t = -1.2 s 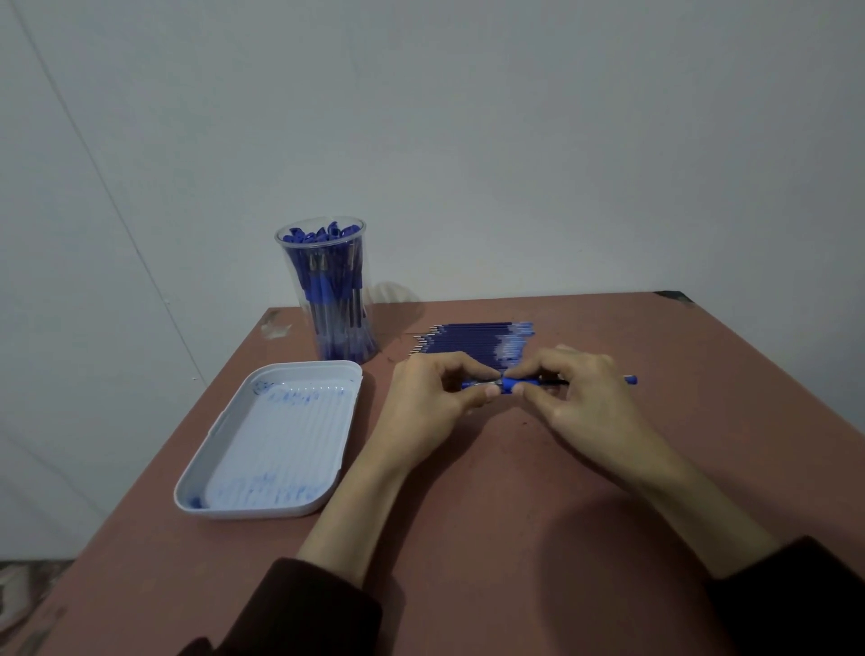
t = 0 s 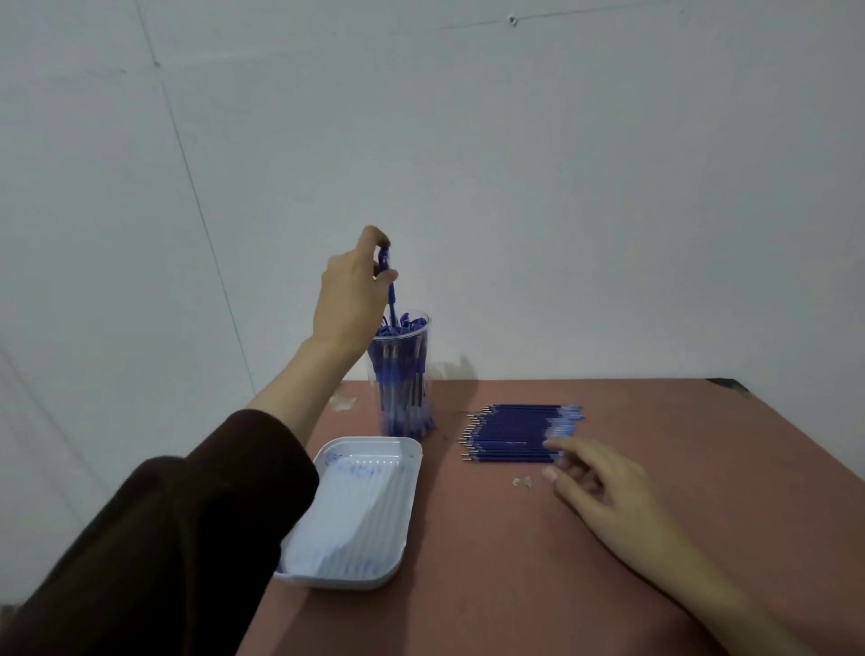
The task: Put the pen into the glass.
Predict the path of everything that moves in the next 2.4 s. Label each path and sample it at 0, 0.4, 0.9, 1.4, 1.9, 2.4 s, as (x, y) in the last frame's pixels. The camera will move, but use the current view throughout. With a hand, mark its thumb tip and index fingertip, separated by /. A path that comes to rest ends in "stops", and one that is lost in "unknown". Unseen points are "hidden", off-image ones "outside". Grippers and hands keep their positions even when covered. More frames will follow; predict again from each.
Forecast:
bunch of blue pen refills: (522, 431) (522, 431) (522, 431) (510, 432) (516, 447) (514, 450)
left hand: (386, 266)/(384, 246) (400, 300)/(380, 338) (471, 369)/(471, 353) (455, 421)/(461, 388) (465, 425)/(471, 390) (415, 489)/(400, 441)
right hand: (544, 472)/(538, 450) (545, 477)/(537, 453) (575, 416)/(571, 395) (509, 410)/(513, 408) (508, 429)/(502, 415) (528, 417)/(522, 402)

